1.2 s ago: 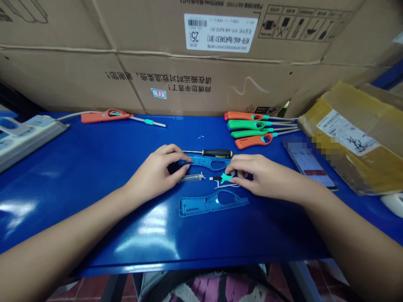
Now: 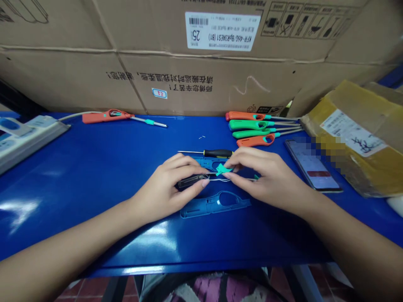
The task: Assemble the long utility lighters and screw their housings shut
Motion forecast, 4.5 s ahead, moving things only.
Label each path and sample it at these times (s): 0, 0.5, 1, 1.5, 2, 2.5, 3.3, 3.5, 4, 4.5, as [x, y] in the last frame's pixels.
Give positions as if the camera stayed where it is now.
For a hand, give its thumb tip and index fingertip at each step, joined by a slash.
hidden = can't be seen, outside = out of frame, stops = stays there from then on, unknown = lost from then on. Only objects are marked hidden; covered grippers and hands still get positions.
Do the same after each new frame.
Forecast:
green trigger and metal nozzle assembly with wires: [223, 170] [219, 169] [218, 180] [223, 172] [225, 172] [238, 180] [235, 172] [239, 177] [232, 167] [229, 173]
left hand: [207, 182]/[211, 175] [210, 184]/[212, 179] [210, 186]/[209, 187] [202, 176]/[203, 169] [200, 177]/[202, 170] [199, 177]/[203, 174] [201, 179]/[205, 168] [204, 183]/[210, 174] [214, 187]/[215, 183] [213, 184]/[212, 184]
right hand: [229, 175]/[227, 172] [226, 173]/[223, 169] [218, 187]/[208, 175] [225, 178]/[219, 170] [229, 177]/[222, 171] [241, 186]/[238, 183] [237, 175]/[232, 171] [244, 184]/[238, 180] [235, 171]/[232, 166] [232, 177]/[228, 172]

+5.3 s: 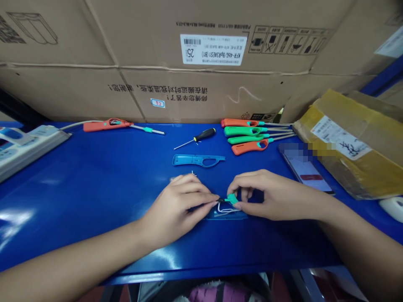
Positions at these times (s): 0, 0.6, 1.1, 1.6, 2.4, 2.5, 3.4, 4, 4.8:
green trigger and metal nozzle assembly with wires: [232, 200] [229, 204] [224, 202] [227, 201] [229, 202] [229, 202] [226, 208] stops
blue lighter housing half: [217, 215] [217, 215] [217, 215] [217, 215] [217, 215] [217, 215] [204, 211] [211, 213] [215, 211]
left hand: [215, 204]/[222, 202] [214, 206]/[223, 203] [213, 202]/[221, 200] [213, 202]/[221, 200] [216, 203]/[222, 199] [216, 206]/[224, 201] [210, 218]/[212, 202] [213, 221]/[216, 206] [211, 216]/[216, 204]
right hand: [238, 205]/[230, 200] [233, 212]/[225, 204] [223, 214]/[223, 201] [224, 204]/[222, 199] [226, 211]/[225, 194] [226, 208]/[227, 195] [221, 207]/[224, 203] [222, 203]/[224, 202] [235, 207]/[243, 214]

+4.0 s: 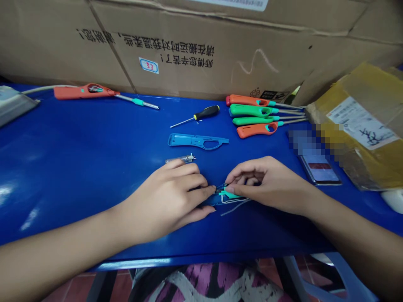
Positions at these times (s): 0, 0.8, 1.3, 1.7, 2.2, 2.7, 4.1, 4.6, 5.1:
green trigger and metal nozzle assembly with wires: [229, 195] [228, 193] [226, 194] [226, 193] [226, 192] [237, 195] [239, 185] stops
left hand: [214, 209]/[217, 193] [212, 204]/[218, 191] [213, 205]/[215, 194] [213, 205]/[215, 194] [213, 203]/[220, 185] [211, 203]/[224, 187] [208, 200]/[221, 184] stops
right hand: [225, 190]/[226, 189] [239, 195]/[246, 202] [234, 198]/[240, 203] [233, 198]/[236, 200] [228, 193]/[237, 195] [255, 198]/[257, 195] [260, 182]/[259, 182] [255, 178]/[256, 186] [251, 182]/[256, 186]

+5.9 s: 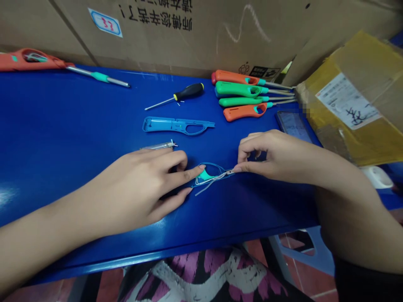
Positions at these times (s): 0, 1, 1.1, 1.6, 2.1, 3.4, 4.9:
green trigger and metal nozzle assembly with wires: [220, 175] [211, 175] [210, 175] [206, 174] stops
blue lighter housing half: [191, 183] [189, 181] [188, 180] [189, 181] [191, 176] stops
left hand: [188, 188]/[207, 171] [186, 186]/[203, 171] [187, 186]/[203, 170] [194, 189]/[203, 168] [188, 179]/[203, 165] [191, 189]/[203, 181] [190, 189]/[204, 181]
right hand: [234, 170]/[244, 171] [218, 175]/[223, 171] [216, 176]/[221, 169] [214, 175]/[212, 165] [214, 174]/[211, 166] [212, 173]/[203, 164] [214, 174]/[208, 165]

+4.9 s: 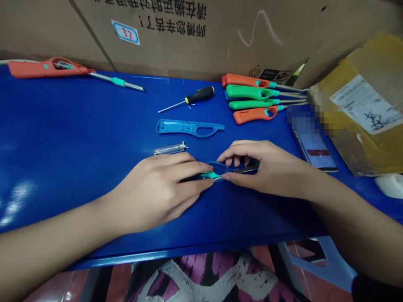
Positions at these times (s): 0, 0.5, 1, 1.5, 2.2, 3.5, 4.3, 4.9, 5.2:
right hand: [225, 176]/[219, 167] [223, 175]/[216, 166] [235, 172]/[226, 180] [233, 174]/[226, 182] [235, 175]/[229, 184] [231, 175]/[231, 182] [234, 175]/[232, 184] [232, 174]/[231, 183] [228, 173]/[225, 176]

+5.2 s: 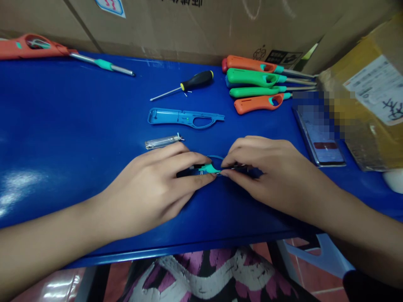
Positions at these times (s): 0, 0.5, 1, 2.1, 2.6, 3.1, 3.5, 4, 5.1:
right hand: [227, 168]/[224, 171] [231, 171]/[222, 172] [232, 171]/[223, 174] [230, 175]/[222, 175] [228, 172]/[220, 179] [226, 172]/[222, 180] [225, 171]/[222, 180] [226, 172]/[220, 179] [225, 170]/[223, 180]

